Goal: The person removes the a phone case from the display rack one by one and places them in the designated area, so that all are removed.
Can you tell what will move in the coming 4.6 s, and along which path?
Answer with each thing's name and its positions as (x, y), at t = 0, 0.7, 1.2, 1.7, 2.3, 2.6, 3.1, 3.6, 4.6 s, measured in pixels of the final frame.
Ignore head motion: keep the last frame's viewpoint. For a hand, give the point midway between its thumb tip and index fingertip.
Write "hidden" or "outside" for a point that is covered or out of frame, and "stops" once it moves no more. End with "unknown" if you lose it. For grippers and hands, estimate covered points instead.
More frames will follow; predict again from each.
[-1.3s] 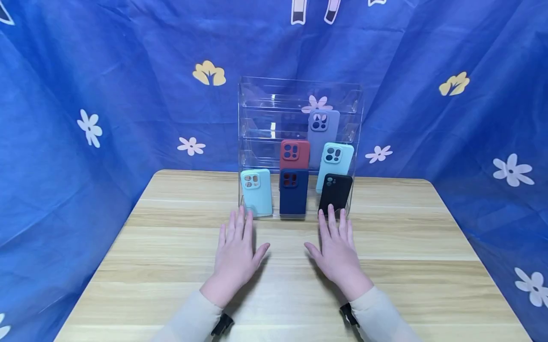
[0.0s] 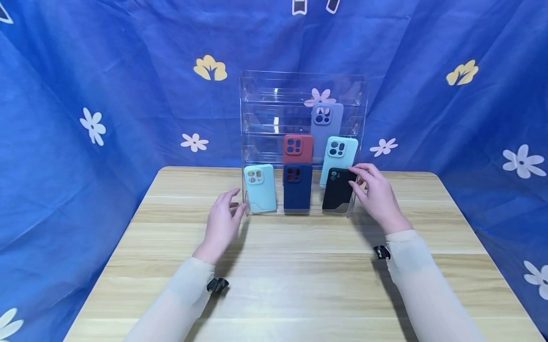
black phone case: (339, 190) (339, 190) (339, 185) (322, 190) (270, 245) (264, 249) stops
right hand: (336, 174) (339, 175) (341, 172) (328, 174) (270, 219) (260, 222) (257, 222) (258, 224) (271, 205)

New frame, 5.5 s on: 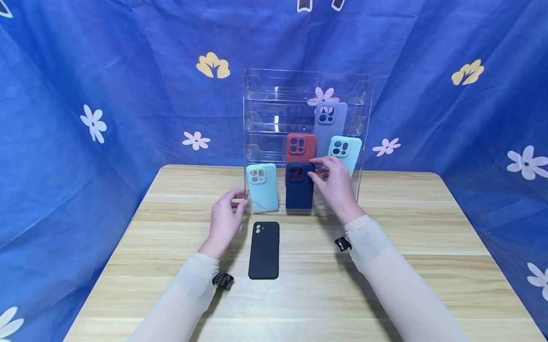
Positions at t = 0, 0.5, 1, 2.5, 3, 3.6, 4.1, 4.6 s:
navy blue phone case: (300, 187) (300, 187) (300, 184) (294, 240) (294, 247) stops
right hand: (295, 166) (298, 167) (298, 166) (292, 212) (288, 218) (289, 221) stops

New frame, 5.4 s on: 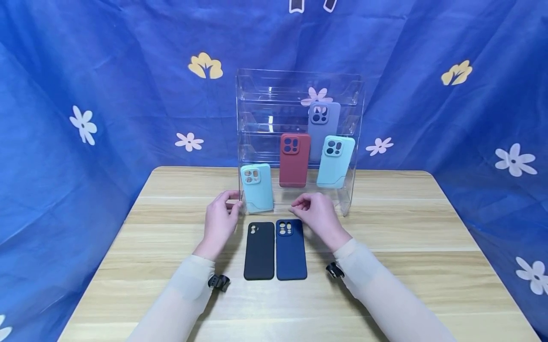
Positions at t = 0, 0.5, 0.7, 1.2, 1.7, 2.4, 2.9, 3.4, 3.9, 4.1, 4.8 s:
light turquoise phone case: (257, 188) (257, 188) (257, 188) (257, 188) (256, 189) (258, 189) (263, 185) (277, 193) (288, 202) (295, 207) (315, 229)
right hand: (276, 209) (263, 186) (260, 180) (254, 168) (250, 169) (254, 171) (262, 168) (276, 173) (290, 180) (295, 184) (316, 202)

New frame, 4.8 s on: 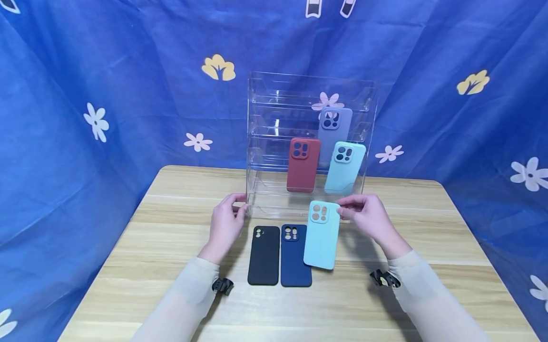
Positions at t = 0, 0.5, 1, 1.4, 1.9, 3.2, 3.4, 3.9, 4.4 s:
light turquoise phone case: (322, 235) (330, 248) (327, 252) stops
right hand: (324, 208) (329, 218) (323, 223) (322, 224) (322, 226) (333, 202) (338, 190) (350, 161) (352, 151)

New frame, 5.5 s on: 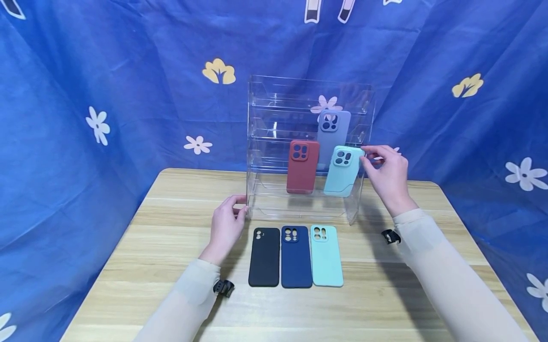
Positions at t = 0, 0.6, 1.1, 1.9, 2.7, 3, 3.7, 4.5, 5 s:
light turquoise phone case: (343, 171) (346, 169) (348, 164) (358, 195) (361, 248) (358, 254) stops
right hand: (349, 152) (351, 153) (353, 150) (366, 171) (356, 219) (351, 227) (349, 230) (347, 229) (328, 211)

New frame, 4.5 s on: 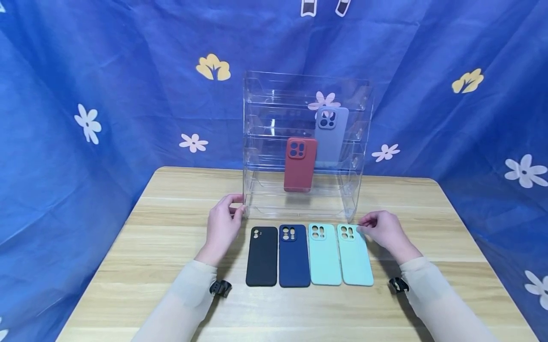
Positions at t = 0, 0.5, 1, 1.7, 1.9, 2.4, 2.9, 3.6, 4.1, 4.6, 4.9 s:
red phone case: (300, 164) (300, 164) (300, 164) (299, 165) (299, 166) (311, 158) (329, 166) (384, 203) (393, 239) (384, 253) (384, 254)
right hand: (346, 228) (326, 210) (308, 156) (300, 143) (300, 144) (318, 141) (343, 145) (392, 175) (390, 212) (377, 225) (375, 227)

